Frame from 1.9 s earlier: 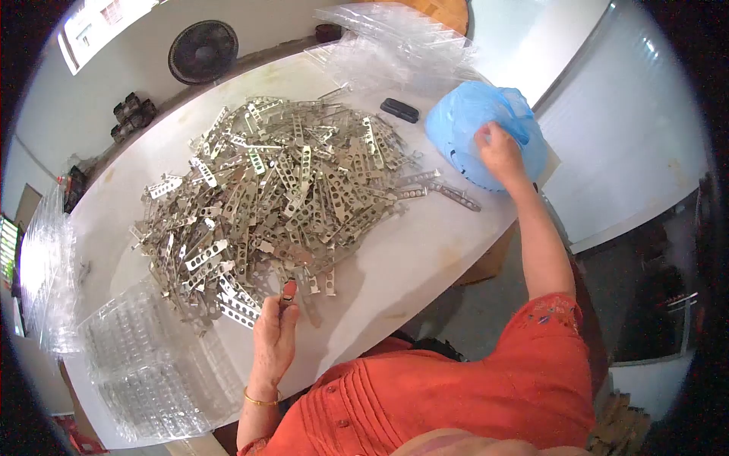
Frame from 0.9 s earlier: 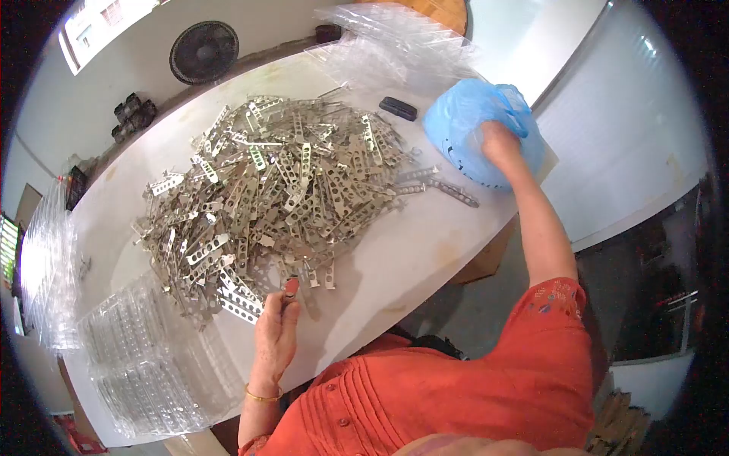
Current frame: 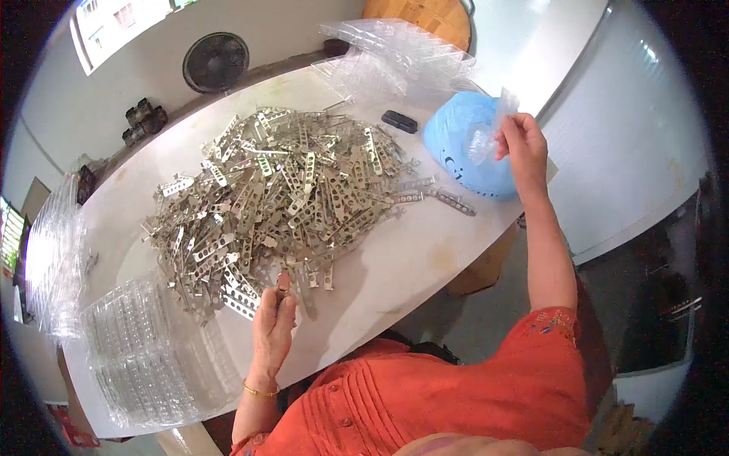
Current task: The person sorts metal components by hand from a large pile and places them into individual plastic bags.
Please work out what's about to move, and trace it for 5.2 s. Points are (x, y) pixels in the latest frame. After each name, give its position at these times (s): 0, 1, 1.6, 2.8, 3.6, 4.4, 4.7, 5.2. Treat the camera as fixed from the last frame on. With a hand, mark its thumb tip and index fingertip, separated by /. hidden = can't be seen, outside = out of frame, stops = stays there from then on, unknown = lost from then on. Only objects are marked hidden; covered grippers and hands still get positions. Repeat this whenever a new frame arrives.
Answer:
perforated metal strip: (282, 285) (177, 292) (162, 311) (198, 296) (190, 354) (201, 366) (200, 334) (207, 294)
small clear plastic bag: (494, 128) (227, 300) (203, 299) (249, 274) (257, 327) (266, 346) (266, 310) (263, 274)
left hand: (292, 299)/(292, 297) (196, 297)/(187, 291) (168, 302)/(176, 307) (205, 290)/(205, 297) (207, 357)/(214, 359) (216, 369)/(219, 370) (216, 336)/(219, 339) (219, 296)/(222, 302)
right hand: (502, 121)/(502, 125) (233, 281)/(247, 277) (237, 282)/(240, 281) (284, 238)/(287, 243) (301, 274)/(299, 273) (312, 312)/(308, 301) (311, 282)/(310, 276) (297, 236)/(302, 240)

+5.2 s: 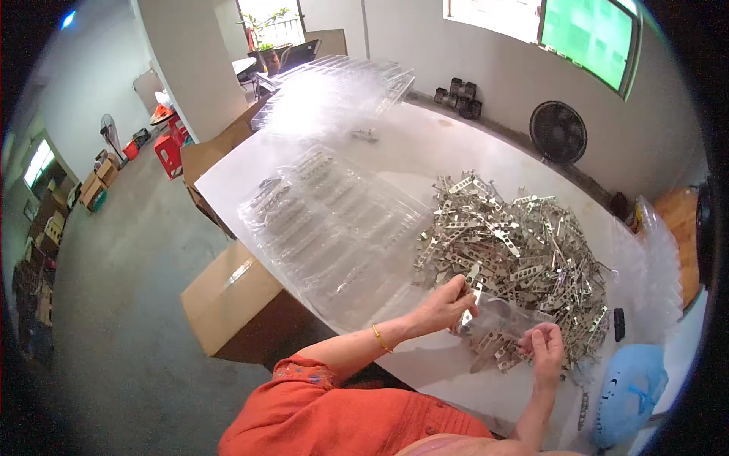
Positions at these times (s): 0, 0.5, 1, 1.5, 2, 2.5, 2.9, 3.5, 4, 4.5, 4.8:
perforated metal strip: (468, 284) (475, 289) (474, 287) (463, 283) (472, 291) (465, 309) (465, 320) (465, 327) (474, 328) stops
small clear plastic bag: (507, 320) (514, 310) (513, 316) (518, 309) (525, 312) (528, 312) (522, 312) (516, 314) (519, 316) stops
left hand: (475, 296)/(467, 299) (482, 296)/(486, 295) (481, 298)/(484, 298) (476, 291)/(477, 291) (483, 299)/(484, 301) (467, 321)/(465, 321) (464, 333)/(459, 329) (464, 339)/(469, 310) (470, 330)/(477, 310) (474, 322)/(477, 321) (469, 322)/(473, 324)
right hand: (543, 327)/(539, 331) (548, 318)/(541, 324) (549, 321)/(542, 325) (559, 322)/(552, 321) (523, 325)/(520, 322) (544, 319)/(538, 320) (538, 317)/(531, 317) (525, 319)/(520, 321) (522, 325)/(518, 324) (507, 332)/(502, 333) (512, 333)/(508, 333)

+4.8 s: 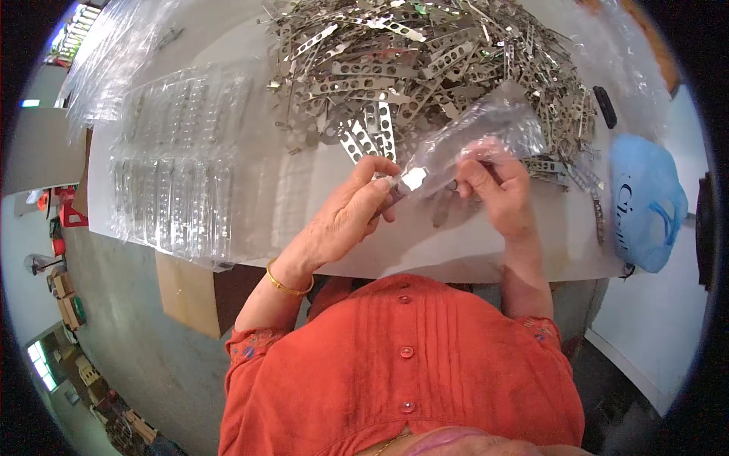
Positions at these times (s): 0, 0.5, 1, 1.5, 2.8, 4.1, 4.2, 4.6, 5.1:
perforated metal strip: (399, 187) (406, 186) (413, 186) (421, 186) (425, 197) (429, 195) (428, 192) (424, 189) (421, 186)
small clear plastic bag: (469, 141) (462, 149) (459, 176) (451, 171) (445, 186) (438, 184) (437, 183) (432, 180) (426, 177)
left hand: (383, 182)/(397, 173) (389, 185)/(398, 175) (402, 187)/(405, 172) (405, 194)/(403, 204) (403, 199)/(405, 193) (400, 200)/(420, 173) (398, 200)/(417, 174) (395, 199)/(412, 174) (391, 193)/(402, 170)
right hand: (466, 167)/(459, 166) (450, 181)/(444, 178) (434, 192)/(429, 190) (430, 194)/(428, 178) (427, 209)/(418, 183) (428, 211)/(418, 199) (428, 210)/(419, 195) stops

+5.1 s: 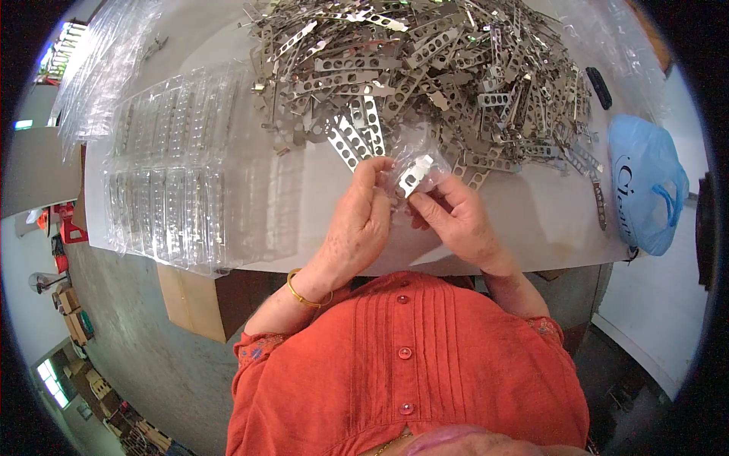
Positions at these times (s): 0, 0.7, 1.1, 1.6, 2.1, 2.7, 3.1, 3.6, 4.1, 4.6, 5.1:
perforated metal strip: (411, 179) (412, 180) (414, 184) (413, 192) (413, 206) (411, 208) (408, 190) (408, 196) (407, 206) (410, 207) (411, 211)
small clear plastic bag: (416, 170) (419, 170) (419, 179) (418, 187) (419, 196) (415, 199) (412, 184) (414, 187) (412, 195) (414, 194) (414, 201)
left hand: (381, 188)/(391, 164) (398, 192)/(400, 180) (397, 194)/(393, 190) (390, 180)/(396, 175) (389, 214)/(400, 198) (384, 209)/(382, 200) (380, 202)/(380, 191) (385, 210)/(386, 192) (390, 233)/(397, 201) (394, 211)/(390, 199) (385, 209)/(386, 198)
right hand: (417, 199)/(410, 186) (416, 203)/(409, 189) (440, 183)/(432, 169) (444, 169)/(436, 175) (451, 165)/(438, 174) (436, 182)/(429, 184) (443, 174)/(439, 167) (445, 158)/(429, 165) (441, 164)/(425, 174) (441, 168)/(427, 178) (441, 172)/(429, 179)

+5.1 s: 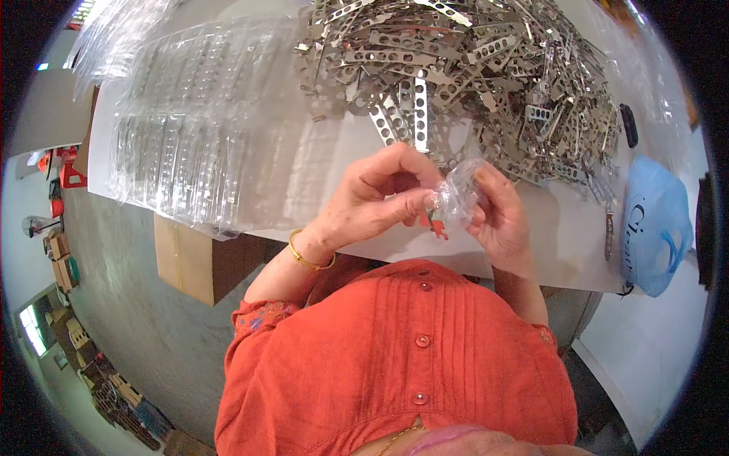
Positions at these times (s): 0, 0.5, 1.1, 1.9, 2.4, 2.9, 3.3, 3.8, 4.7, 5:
perforated metal strip: (452, 204) (454, 189) (457, 177) (474, 162) (469, 162) (463, 165) (465, 169) (468, 166) (456, 184) (462, 176)
small clear plastic bag: (457, 195) (455, 184) (458, 175) (472, 159) (464, 162) (460, 165) (458, 168) (464, 165) (446, 184) (453, 179)
left hand: (432, 197)/(434, 186) (413, 178)/(412, 172) (404, 166)/(401, 161) (423, 179)/(413, 170) (403, 166)/(402, 170) (401, 161)/(403, 160) (415, 175)/(428, 154) (415, 173)/(421, 168) (415, 163)/(428, 161) (419, 169)/(420, 172)
right hand: (485, 171)/(471, 176) (494, 165)/(479, 174) (502, 170)/(489, 170) (516, 164)/(501, 161) (514, 166)/(500, 161) (510, 168)/(495, 167) (511, 168)/(495, 169) (516, 165)/(499, 168) (495, 175)/(480, 177) (503, 170)/(487, 171)

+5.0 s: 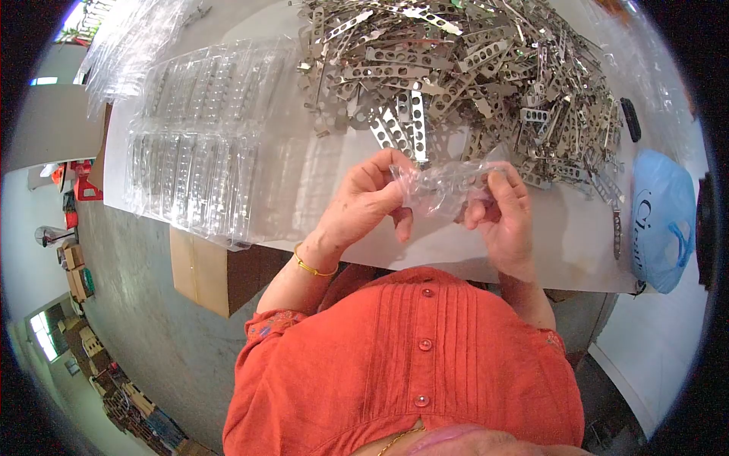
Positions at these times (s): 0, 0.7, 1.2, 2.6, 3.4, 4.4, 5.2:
perforated metal strip: (458, 182) (459, 170) (466, 167) (463, 206) (220, 73) (158, 81) (167, 83)
small clear plastic bag: (449, 186) (452, 173) (458, 173) (460, 207) (220, 73) (158, 81) (167, 83)
left hand: (415, 178)/(417, 181) (378, 150)/(392, 144) (421, 182)/(414, 175) (429, 219)/(427, 200) (209, 108)/(209, 100) (154, 97)/(155, 96) (166, 102)/(168, 98)
right hand: (498, 174)/(483, 176) (506, 173)/(494, 168) (497, 172)/(487, 169) (479, 206)/(475, 202) (458, 208)/(456, 183) (439, 211)/(435, 207) (436, 213)/(433, 210)

